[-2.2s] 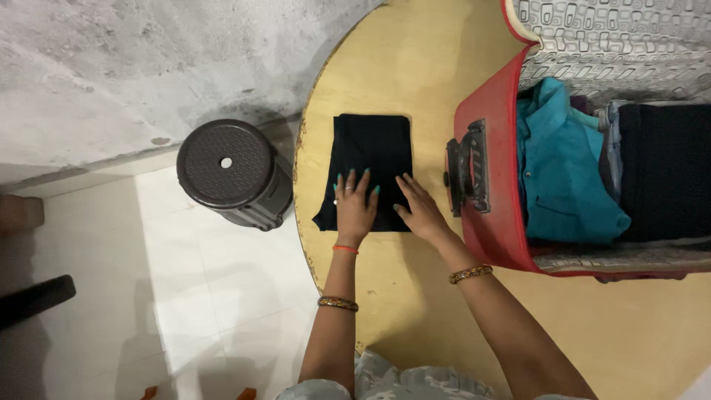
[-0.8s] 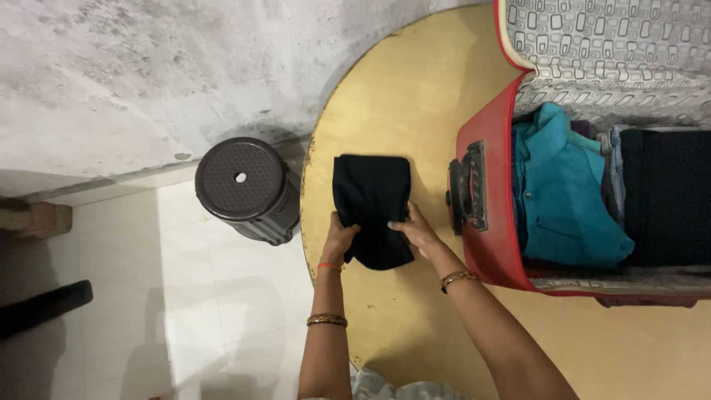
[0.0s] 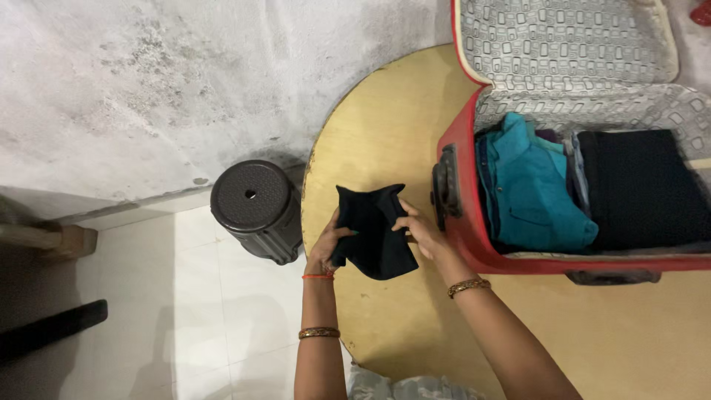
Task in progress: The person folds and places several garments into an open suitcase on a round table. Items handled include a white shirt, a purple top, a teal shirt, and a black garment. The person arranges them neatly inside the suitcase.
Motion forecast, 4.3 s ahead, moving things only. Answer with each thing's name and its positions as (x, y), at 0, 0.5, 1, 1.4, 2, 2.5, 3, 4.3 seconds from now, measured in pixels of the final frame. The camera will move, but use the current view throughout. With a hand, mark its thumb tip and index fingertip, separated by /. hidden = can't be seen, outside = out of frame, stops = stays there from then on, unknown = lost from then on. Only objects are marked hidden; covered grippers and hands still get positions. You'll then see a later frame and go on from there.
folded black garment: (373, 230) (417, 233) (542, 263) (644, 276) (661, 275) (687, 267) outside (620, 192)
left hand: (353, 233)/(350, 204) (392, 240)/(387, 193) (517, 267)/(507, 209) (616, 277)/(605, 215) (621, 263)/(614, 213) (646, 260)/(635, 208) (697, 240)/(674, 196) (588, 172)/(559, 160)
right hand: (396, 227)/(397, 197) (449, 232)/(446, 189) (580, 265)/(567, 208) (693, 285)/(676, 225) outside/(694, 233) outside outside (649, 170)/(652, 146)

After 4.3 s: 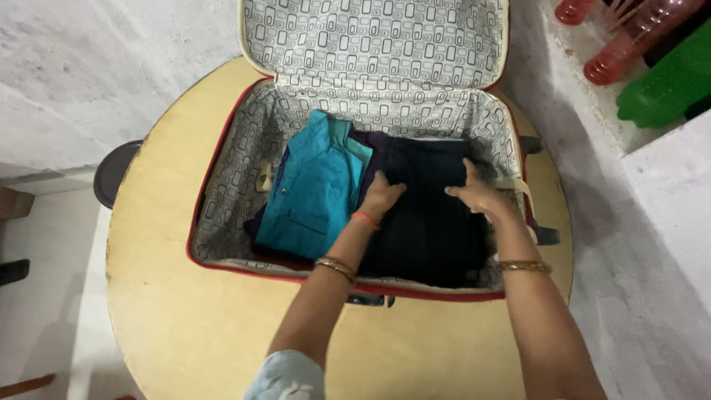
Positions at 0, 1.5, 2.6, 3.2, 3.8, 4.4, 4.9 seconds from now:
left hand: (404, 186)/(385, 171) (404, 189)/(407, 156) (434, 201)/(428, 172) (404, 175)/(372, 178) (398, 163)/(378, 172) (397, 165)/(378, 167) (409, 176)/(404, 147)
right hand: (450, 190)/(471, 163) (452, 201)/(464, 174) (443, 147)/(469, 135) (445, 148)/(469, 166) (448, 144)/(467, 159) (448, 140)/(471, 163) (414, 170)/(416, 135)

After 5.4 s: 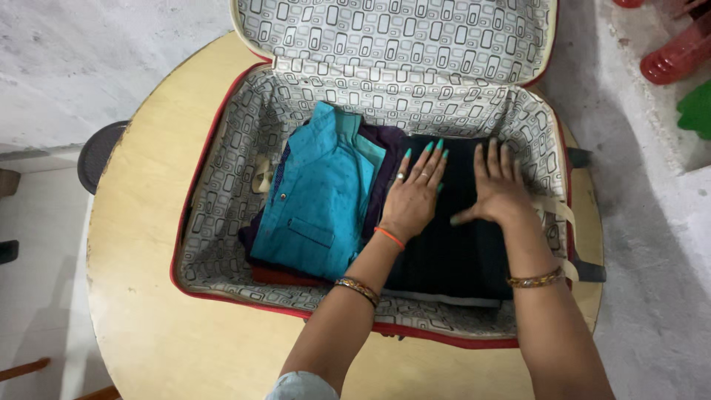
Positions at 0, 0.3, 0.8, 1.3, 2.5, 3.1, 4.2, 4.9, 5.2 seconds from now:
folded teal shirt: (315, 193) (315, 193) (315, 193) (315, 193) (315, 193) (315, 193) (336, 196) (341, 196) (344, 194)
left hand: (435, 191)/(439, 152) (445, 196)/(431, 151) (435, 216)/(438, 175) (412, 289)/(433, 213) (405, 299)/(431, 221) (358, 229)/(355, 179) (305, 222)/(289, 207) (312, 229)/(291, 198) (312, 233)/(300, 199)
right hand: (455, 223)/(481, 146) (464, 232)/(480, 149) (454, 237)/(469, 162) (469, 296)/(469, 207) (480, 303)/(467, 214) (479, 291)/(472, 215) (352, 233)/(379, 224) (366, 229)/(395, 224) (372, 219)/(401, 209)

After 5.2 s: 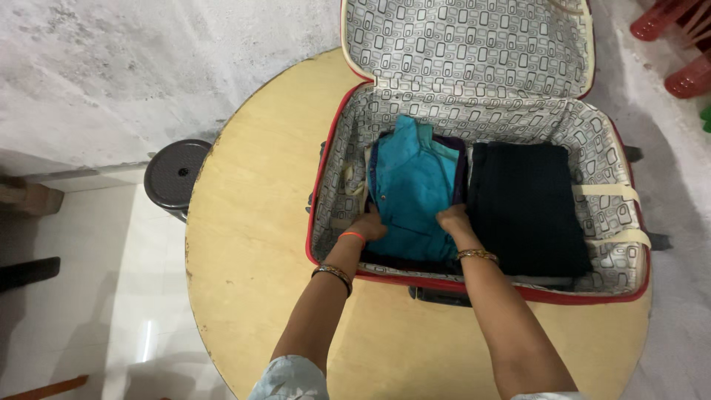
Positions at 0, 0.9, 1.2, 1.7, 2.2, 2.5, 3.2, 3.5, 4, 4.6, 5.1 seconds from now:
left hand: (383, 229)/(369, 200) (379, 223)/(367, 193) (380, 221)/(365, 188) (386, 237)/(396, 201) (398, 244)/(395, 197) (385, 237)/(391, 194) (380, 240)/(391, 196) (417, 208)/(416, 190) (412, 187)/(413, 162) (408, 182)/(407, 155) (394, 168)/(360, 155)
right hand: (434, 215)/(456, 208) (430, 185)/(447, 183) (436, 182)/(466, 171) (414, 194)/(425, 169) (405, 213)/(432, 167) (429, 247)/(422, 187) (439, 237)/(431, 196) (440, 248)/(432, 196) (435, 234)/(431, 192) (416, 178)/(428, 155) (423, 171)/(461, 171)

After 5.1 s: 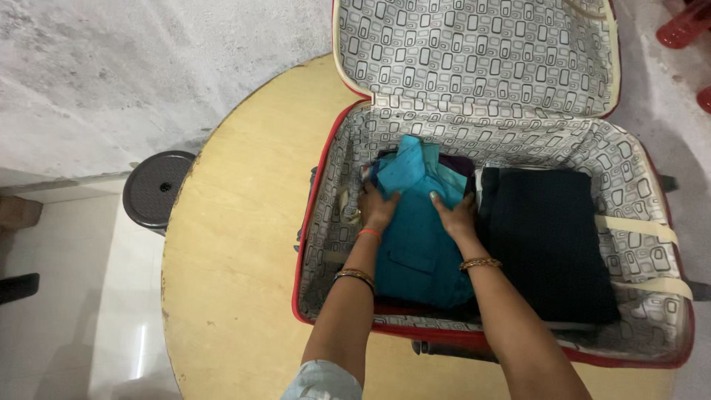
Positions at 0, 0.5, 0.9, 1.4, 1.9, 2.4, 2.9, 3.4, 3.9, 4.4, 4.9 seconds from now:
folded teal shirt: (419, 226) (418, 228) (419, 225) (416, 223) (416, 223) (419, 224) (420, 226) (421, 224) (422, 218) (424, 214) (422, 211)
left hand: (400, 194)/(363, 178) (382, 181)/(368, 175) (399, 190)/(383, 169) (382, 179)/(361, 167) (397, 185)/(366, 182) (397, 183)/(367, 175) (394, 179)/(367, 177) (384, 178)/(363, 179) (429, 223)/(428, 216) (463, 312)/(464, 247) (455, 305)/(464, 245)
right hand: (433, 197)/(474, 195) (444, 198)/(466, 178) (442, 198)/(460, 183) (445, 191)/(470, 175) (426, 193)/(467, 189) (434, 182)/(468, 163) (449, 159)/(447, 167) (423, 213)/(455, 173) (473, 253)/(472, 250) (487, 304)/(479, 260) (484, 298)/(484, 274)

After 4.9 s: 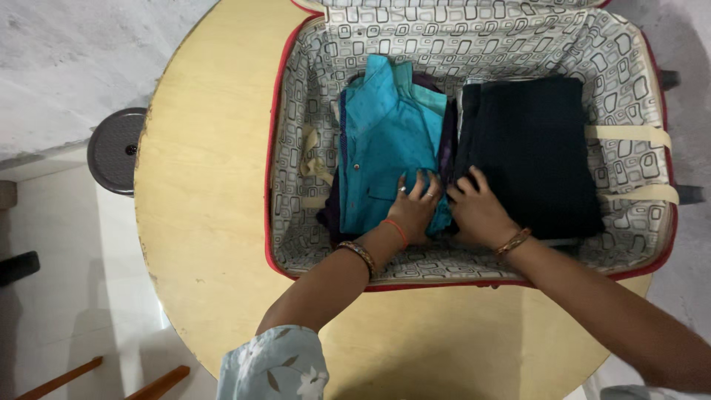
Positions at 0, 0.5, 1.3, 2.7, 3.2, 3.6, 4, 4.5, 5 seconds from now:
left hand: (429, 243)/(438, 182) (427, 247)/(439, 183) (427, 242)/(452, 198) (434, 229)/(452, 193) (429, 203)/(443, 191) (390, 214)/(376, 206) (371, 205)/(383, 181) (370, 234)/(379, 205) (373, 226)/(378, 199)
right hand: (457, 233)/(458, 209) (457, 240)/(465, 220) (455, 225)/(465, 218) (457, 237)/(469, 224) (439, 220)/(443, 216) (427, 243)/(423, 221) (430, 209)/(435, 202) (432, 231)/(424, 211) (425, 236)/(416, 204)

